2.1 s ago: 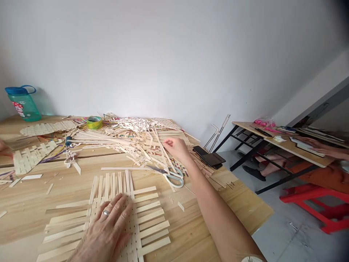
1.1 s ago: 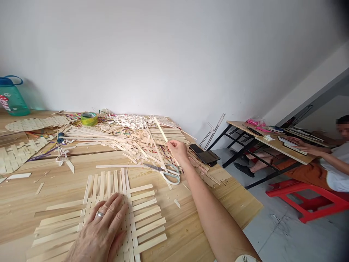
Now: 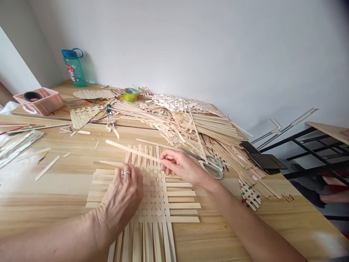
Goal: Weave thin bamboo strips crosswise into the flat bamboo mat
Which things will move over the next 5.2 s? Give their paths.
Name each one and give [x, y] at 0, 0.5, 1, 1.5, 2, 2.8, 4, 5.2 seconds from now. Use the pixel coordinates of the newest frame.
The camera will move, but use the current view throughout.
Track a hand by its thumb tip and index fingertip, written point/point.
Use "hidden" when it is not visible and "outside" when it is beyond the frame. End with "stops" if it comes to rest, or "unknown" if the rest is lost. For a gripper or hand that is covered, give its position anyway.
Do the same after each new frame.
woven bamboo mat: [144, 196] [143, 193] [143, 193] [140, 199] [140, 204] [143, 204] [152, 197] [151, 201]
thin bamboo strip: [136, 152] [146, 141] [158, 137] [149, 142] [145, 154] [145, 154] [123, 156] [135, 160]
left hand: [130, 185]/[137, 172] [132, 171]/[133, 172] unknown
right hand: [161, 161]/[162, 165] [163, 153]/[164, 157] [167, 149]/[169, 153] [167, 151]/[169, 154] [165, 158]/[167, 161] [162, 162]/[164, 166] [169, 161]/[172, 159] [160, 161]/[161, 166]

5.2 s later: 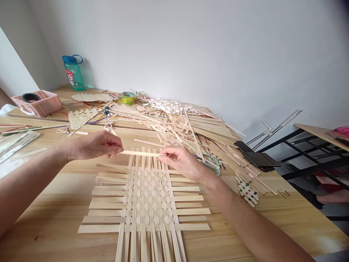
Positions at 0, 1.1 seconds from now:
thin bamboo strip: [134, 153] [86, 145]
left hand: [123, 151]/[113, 158] [114, 150]/[107, 155]
right hand: [157, 158]/[159, 163] [160, 158]/[161, 150]

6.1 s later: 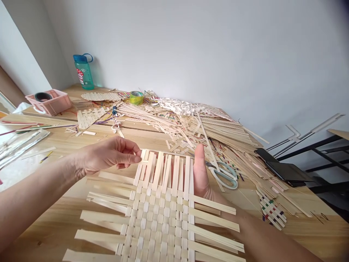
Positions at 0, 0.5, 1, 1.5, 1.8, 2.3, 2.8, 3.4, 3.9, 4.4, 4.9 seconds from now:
woven bamboo mat: [161, 227] [156, 224] [152, 221] [154, 228] [155, 229] [154, 232] [154, 232] [152, 233] [155, 233] [154, 233] [158, 233]
thin bamboo strip: [116, 159] [113, 161] [116, 164] [117, 161] [113, 161] [114, 166] [116, 165] [116, 167] [116, 169] [116, 167] [121, 166]
left hand: [145, 161]/[138, 162] [143, 162]/[137, 163] [144, 165]/[137, 166] [144, 165]/[138, 168] [136, 163]/[134, 172] [138, 170]/[133, 175] [134, 168]/[132, 171] [139, 174]/[132, 173] [138, 174]/[131, 174] [139, 172]/[132, 170] [137, 170]/[133, 172]

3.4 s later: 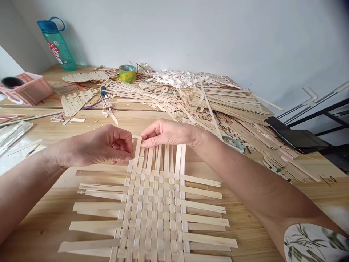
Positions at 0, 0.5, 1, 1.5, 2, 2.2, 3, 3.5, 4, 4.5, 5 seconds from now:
thin bamboo strip: [106, 154] [107, 156] [107, 154] [112, 152] [113, 152] [114, 153] [120, 155] [119, 154] [119, 154] [117, 156] [116, 156]
right hand: [142, 148]/[140, 151] [145, 143]/[137, 135] [144, 143]/[140, 136] [147, 148]/[151, 146] [153, 150]/[150, 151] [154, 151]/[149, 151] [148, 153]/[146, 153] [149, 151]/[147, 149] [150, 149]/[152, 147] [151, 148]/[152, 148] [147, 147]/[149, 146]

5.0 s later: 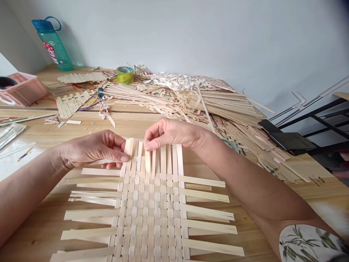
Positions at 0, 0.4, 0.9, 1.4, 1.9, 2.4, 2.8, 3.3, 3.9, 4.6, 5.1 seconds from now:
left hand: [130, 160]/[124, 165] [117, 158]/[117, 164] [115, 157]/[117, 160] stops
right hand: [145, 151]/[147, 150] [146, 149]/[147, 148] [146, 148]/[153, 151] [146, 150]/[155, 152] [148, 149]/[147, 154] [147, 150]/[147, 155] [146, 148]/[155, 152] [147, 147]/[149, 153] [146, 150]/[144, 154] stops

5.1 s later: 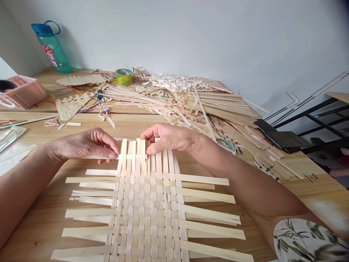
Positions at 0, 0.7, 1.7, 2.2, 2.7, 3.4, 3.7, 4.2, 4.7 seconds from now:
woven bamboo mat: [147, 218] [146, 216] [144, 213] [143, 211] [141, 210] [141, 199] [142, 201] stops
thin bamboo strip: [113, 156] [113, 156] [111, 155] [110, 154] [107, 153] [107, 148] stops
left hand: [115, 157]/[117, 160] [118, 158]/[111, 160] [119, 157]/[112, 159] [113, 154]/[109, 155] [110, 151]/[109, 155] [109, 146]/[108, 148] [107, 147]/[108, 149] stops
right hand: [148, 156]/[142, 154] [146, 152]/[139, 147] [146, 151]/[147, 147] [146, 148]/[148, 145] [144, 147]/[143, 142] [156, 156]/[155, 154] [159, 157]/[156, 154] [155, 155]/[155, 152] [153, 152]/[146, 146]

